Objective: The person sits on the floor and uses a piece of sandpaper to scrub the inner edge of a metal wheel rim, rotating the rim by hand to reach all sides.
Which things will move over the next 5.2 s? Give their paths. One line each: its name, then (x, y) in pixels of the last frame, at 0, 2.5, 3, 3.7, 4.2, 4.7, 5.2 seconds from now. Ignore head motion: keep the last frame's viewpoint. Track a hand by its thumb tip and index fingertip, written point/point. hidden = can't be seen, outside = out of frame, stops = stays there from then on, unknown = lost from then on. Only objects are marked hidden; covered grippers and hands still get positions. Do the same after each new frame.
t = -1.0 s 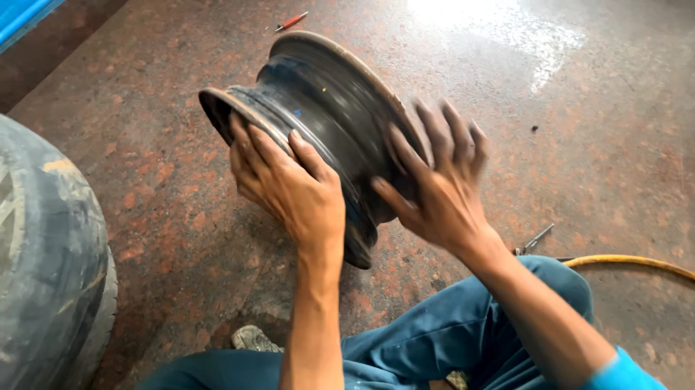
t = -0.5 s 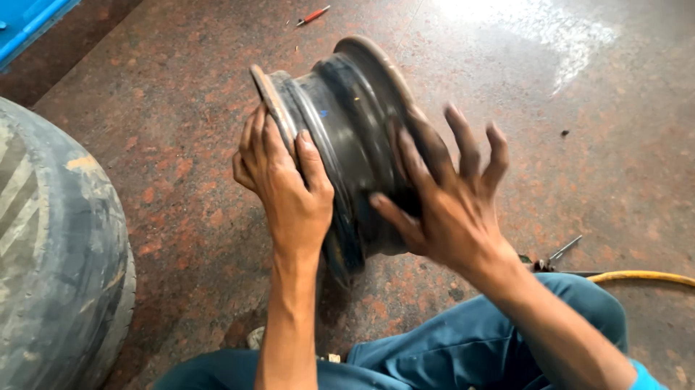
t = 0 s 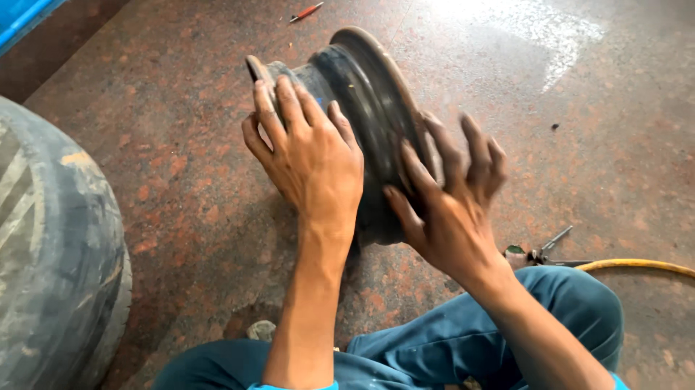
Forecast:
black metal wheel rim: (347, 141) hidden hidden (241, 227) (336, 139) (381, 123) (381, 113)
small folded piece of sandpaper: hidden hidden hidden (332, 200) (400, 151) (463, 115) (480, 144)

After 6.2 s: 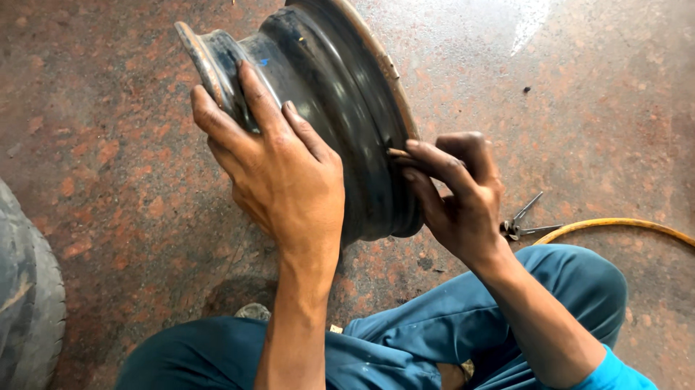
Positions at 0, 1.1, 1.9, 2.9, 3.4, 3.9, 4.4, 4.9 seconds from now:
black metal wheel rim: (309, 117) (308, 109) (305, 101) (314, 118) (314, 118) (310, 100) (315, 99) (312, 109)
small folded piece of sandpaper: (400, 155) (366, 84) (352, 54) (392, 131) (368, 73) (391, 128) (394, 99) (379, 78)
left hand: (287, 108)/(239, 64) (287, 115)/(241, 65) (291, 120)/(246, 71) (285, 101)/(243, 53) (284, 101)/(246, 54) (281, 99)/(241, 48) (283, 89)/(244, 38) (283, 91)/(243, 42)
right hand: (409, 169)/(413, 142) (394, 109)/(388, 94) (375, 78)/(369, 65) (406, 135)/(402, 125) (397, 96)/(403, 90) (402, 129)/(396, 116) (406, 114)/(411, 107) (404, 107)/(412, 104)

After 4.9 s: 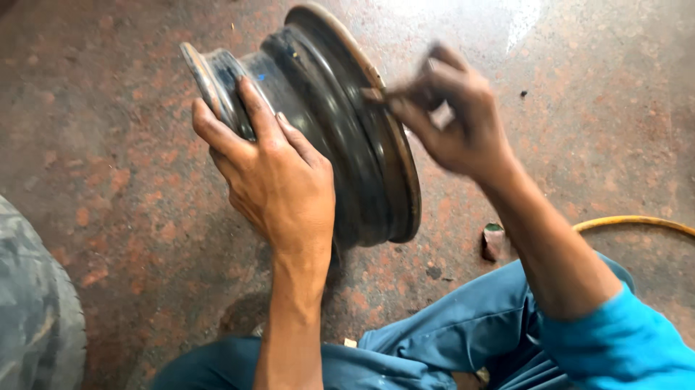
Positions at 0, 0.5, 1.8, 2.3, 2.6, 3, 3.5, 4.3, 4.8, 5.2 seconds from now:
black metal wheel rim: (311, 130) (313, 131) (318, 129) (321, 122) (312, 121) (315, 121) (300, 106) (298, 96) (304, 99) (300, 102)
small folded piece of sandpaper: (374, 95) (399, 175) (405, 155) (372, 70) (403, 152) (409, 169) (379, 80) (402, 98) (361, 42) (362, 47)
left hand: (281, 116)/(241, 73) (277, 104)/(236, 66) (271, 86)/(227, 49) (272, 88)/(226, 48) (272, 89)/(226, 48) (273, 88)/(226, 52) (284, 92)/(231, 54) (308, 111)/(251, 74) (310, 120)/(257, 82) (310, 118)/(259, 78)
right hand: (400, 120)/(407, 117) (406, 169)/(403, 160) (418, 155)/(422, 157) (405, 111)/(400, 110) (411, 161)/(410, 151) (412, 172)/(410, 161) (388, 114)/(389, 98) (396, 104)/(422, 106) (374, 69)/(374, 31) (374, 65)/(385, 46)

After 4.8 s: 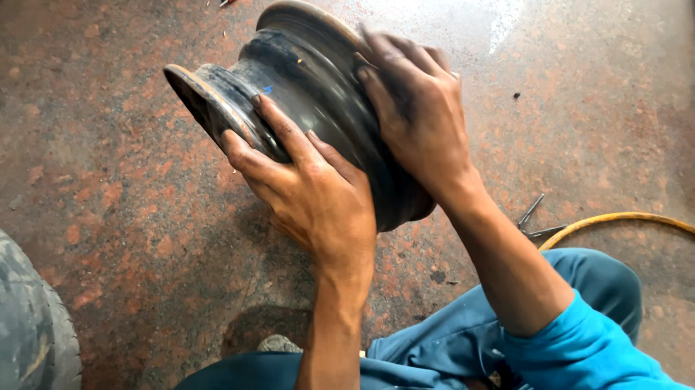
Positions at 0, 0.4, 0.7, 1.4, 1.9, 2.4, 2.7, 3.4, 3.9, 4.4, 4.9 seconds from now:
black metal wheel rim: (306, 117) (303, 120) (306, 123) (294, 118) (310, 121) (330, 123) (324, 125) (347, 150) (356, 200) (347, 181) (340, 164)
small folded piece of sandpaper: (362, 62) (363, 67) (403, 114) (308, 28) (366, 62) (387, 112) (369, 93) (435, 206) (387, 124) (410, 178) (397, 151)
left hand: (312, 138)/(260, 100) (312, 135)/(262, 96) (315, 136)/(265, 94) (320, 157)/(271, 114) (335, 182)/(300, 136) (336, 177)/(305, 135) (325, 173)/(292, 130) (371, 225)/(291, 215) (322, 179)/(244, 150) (314, 150)/(261, 117) (311, 150)/(267, 110)
right hand: (374, 88)/(375, 51) (375, 85)/(386, 67) (389, 113)/(400, 107) (327, 46)/(343, 34) (371, 74)/(392, 66) (391, 109)/(410, 101) (376, 103)/(399, 94) (440, 215)/(446, 205) (395, 133)/(401, 114) (414, 172)/(428, 169) (405, 148)/(423, 148)

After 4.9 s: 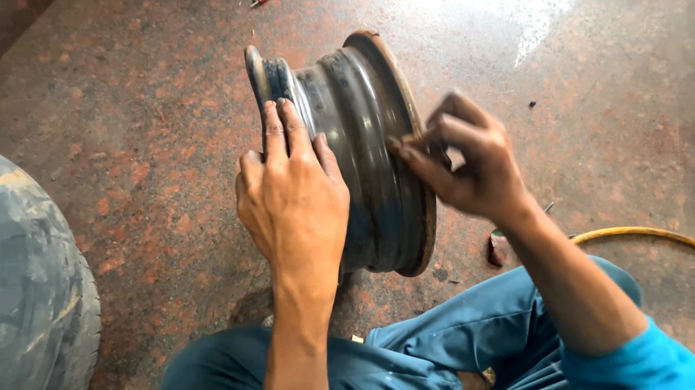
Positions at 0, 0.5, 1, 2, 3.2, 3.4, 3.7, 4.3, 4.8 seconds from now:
small folded piece of sandpaper: (395, 144) (394, 118) (382, 80) (389, 101) (426, 182) (413, 147) (428, 167) (405, 117) (416, 140)
left hand: (319, 140)/(282, 105) (322, 141)/(288, 107) (322, 141)/(287, 108) (324, 125)/(287, 92) (326, 121)/(289, 91) (324, 122)/(288, 92) (324, 125)/(289, 95) stops
right hand: (402, 142)/(420, 142) (398, 120)/(419, 118) (386, 89)/(402, 87) (402, 115)/(414, 108) (435, 195)/(431, 176) (419, 160)/(423, 146) (426, 171)/(432, 160) (408, 134)/(414, 126) (411, 148)/(420, 141)

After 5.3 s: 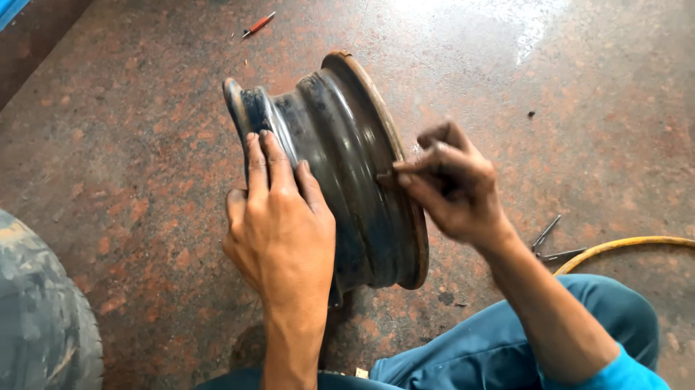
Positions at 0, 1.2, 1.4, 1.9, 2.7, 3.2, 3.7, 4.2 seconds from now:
black metal wheel rim: (331, 175) (336, 182) (330, 172) (332, 167) (322, 159) (334, 163) (324, 159) (336, 201)
small folded piece of sandpaper: (389, 177) (411, 240) (398, 148) (387, 127) (415, 180) (430, 209) (374, 114) (353, 71)
left hand: (301, 171)/(268, 141) (306, 157)/(272, 129) (312, 163)/(273, 134) (321, 163)/(283, 138) (328, 175)/(288, 150) (332, 171)/(288, 147) (306, 236)/(289, 241) (350, 200)/(298, 162)
right hand: (394, 160)/(401, 160) (412, 229)/(418, 223) (400, 168)/(415, 161) (392, 147)/(417, 139) (369, 107)/(385, 102) (417, 206)/(434, 201) (377, 127)/(379, 110) (369, 87)/(369, 87)

